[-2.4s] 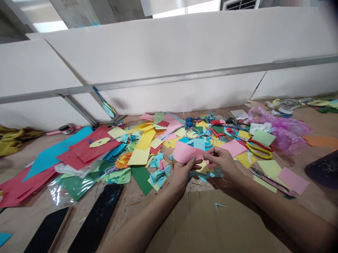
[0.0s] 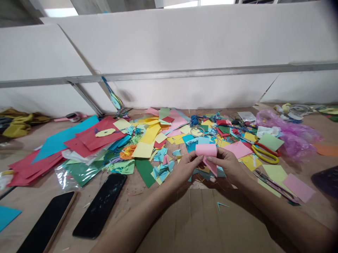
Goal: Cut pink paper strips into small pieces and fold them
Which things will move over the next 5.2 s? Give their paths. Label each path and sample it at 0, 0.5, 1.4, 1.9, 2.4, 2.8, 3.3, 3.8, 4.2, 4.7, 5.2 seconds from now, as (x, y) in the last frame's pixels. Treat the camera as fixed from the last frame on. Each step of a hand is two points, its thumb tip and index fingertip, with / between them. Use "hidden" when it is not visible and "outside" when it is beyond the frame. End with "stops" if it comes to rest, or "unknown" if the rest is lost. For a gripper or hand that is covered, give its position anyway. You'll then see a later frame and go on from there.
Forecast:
pink paper sheet: (207, 155) (215, 151) (220, 165) (213, 154) (212, 149) (211, 150) (212, 149) (213, 148) (212, 149) (213, 149) (213, 155)
left hand: (205, 155)/(206, 157) (206, 156)/(205, 163) (202, 152)/(201, 166) (198, 150)/(195, 160) (198, 152)/(197, 161) (198, 153)/(197, 161) (198, 151)/(199, 162) (202, 155)/(200, 163) (205, 155)/(199, 162) (204, 154)/(201, 162) (201, 154)/(194, 163)
right hand: (207, 157)/(206, 151) (208, 156)/(206, 153) (219, 162)/(212, 158) (211, 151)/(207, 150) (206, 157)/(210, 155) (207, 155)/(205, 156) (211, 152)/(207, 155) (209, 153)/(210, 161) (212, 149)/(214, 159) (208, 155)/(206, 157) (222, 140)/(224, 129)

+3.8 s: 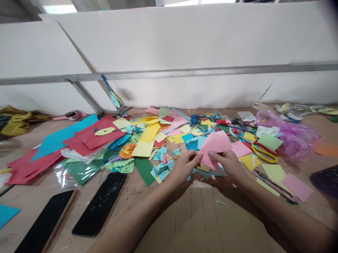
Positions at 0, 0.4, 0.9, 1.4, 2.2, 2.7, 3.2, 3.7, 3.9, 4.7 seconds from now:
pink paper sheet: (213, 148) (212, 148) (213, 148) (212, 154) (212, 154) (208, 137) (209, 139) (214, 140) (214, 140) (215, 157)
left hand: (201, 154)/(199, 162) (205, 154)/(198, 162) (204, 153)/(201, 161) (201, 153)/(194, 162) (201, 153)/(194, 160) (200, 146)/(197, 154) (203, 150)/(199, 157) (201, 150)/(198, 156) (202, 150)/(199, 157) (198, 146)/(205, 163)
right hand: (209, 152)/(210, 160) (212, 148)/(214, 158) (208, 154)/(206, 156) (222, 139)/(224, 128) (229, 131)/(229, 137) (203, 148)/(206, 151) (206, 150)/(210, 154) (211, 146)/(214, 150) (211, 147)/(213, 151) (213, 155)/(209, 155)

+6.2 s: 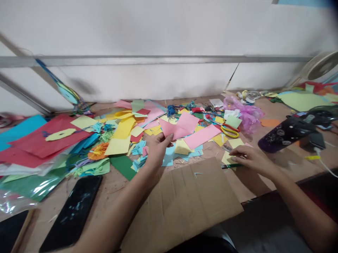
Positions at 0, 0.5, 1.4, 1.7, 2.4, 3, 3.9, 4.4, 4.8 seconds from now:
pink paper sheet: (178, 127) (184, 131) (177, 127) (166, 123) (171, 124) (173, 126) (174, 126) stops
small pink thread snips: (230, 150) (231, 150) (188, 125) (195, 134) (188, 123) (187, 130) stops
left hand: (175, 135)/(173, 138) (178, 137)/(174, 142) (175, 134)/(173, 137) (165, 129)/(163, 133) (170, 131)/(168, 134) (173, 133)/(170, 134) (173, 132)/(171, 133) (173, 133)/(171, 133) (174, 134)/(173, 136)
right hand: (231, 158)/(230, 158) (238, 153)/(240, 156) (181, 134)/(187, 137) (196, 136)/(193, 123) (191, 128)/(190, 137) (190, 130)/(189, 139) stops

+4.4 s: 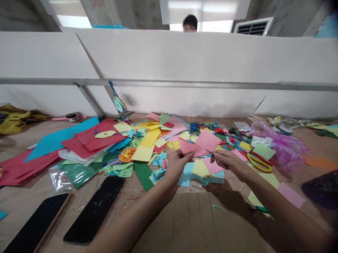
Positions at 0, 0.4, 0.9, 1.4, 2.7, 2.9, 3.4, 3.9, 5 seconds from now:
pink paper sheet: (198, 145) (198, 147) (198, 149) (195, 152) (196, 151) (199, 154) (202, 159) (199, 153) (203, 150)
small pink thread snips: (212, 153) (212, 154) (210, 154) (210, 155) (214, 163) stops
pink paper offcut: hidden hidden hidden (212, 144) (215, 165) stops
left hand: (197, 153)/(193, 151) (198, 154)/(195, 155) (199, 155)/(196, 156) (201, 157)/(198, 158) (198, 156)/(197, 156) (197, 156)/(200, 155) (196, 153)/(196, 160) (197, 153)/(194, 159) (204, 158)/(200, 161)
right hand: (213, 153)/(212, 162) (212, 153)/(210, 162) (213, 153)/(211, 162) (212, 155)/(220, 164) (215, 149)/(208, 144) (201, 155)/(198, 149) (212, 160)/(206, 163) (205, 159)/(201, 160) (204, 153)/(210, 154)

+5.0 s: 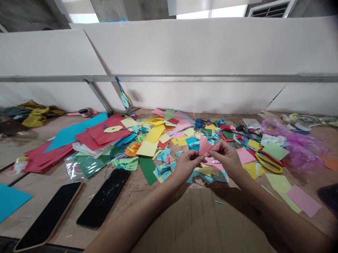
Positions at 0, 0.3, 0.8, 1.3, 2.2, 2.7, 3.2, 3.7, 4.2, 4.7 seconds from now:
left hand: (208, 156)/(203, 159) (208, 157)/(205, 158) (204, 153)/(202, 159) (204, 154)/(202, 158) (206, 155)/(204, 161) (204, 156)/(201, 162) (204, 156)/(200, 162) (202, 154)/(200, 160) (200, 150)/(202, 161) (202, 155)/(199, 164)
right hand: (208, 151)/(214, 152) (206, 153)/(209, 151) (209, 148)/(212, 152) (209, 149)/(212, 153) (207, 152)/(209, 156) (204, 155)/(206, 158) (213, 149)/(212, 141) (210, 153)/(212, 152) (210, 153)/(209, 150) (208, 155)/(207, 152)

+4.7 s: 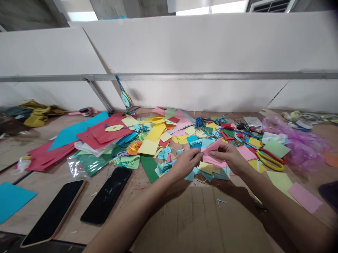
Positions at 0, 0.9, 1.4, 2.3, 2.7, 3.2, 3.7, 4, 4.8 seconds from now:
right hand: (210, 153)/(208, 150) (212, 150)/(211, 149) (214, 152)/(213, 150) (213, 148)/(214, 143) (216, 145)/(217, 140) (216, 144)/(217, 140) (218, 143)/(219, 139) (217, 145)/(218, 139) (209, 150)/(213, 154)

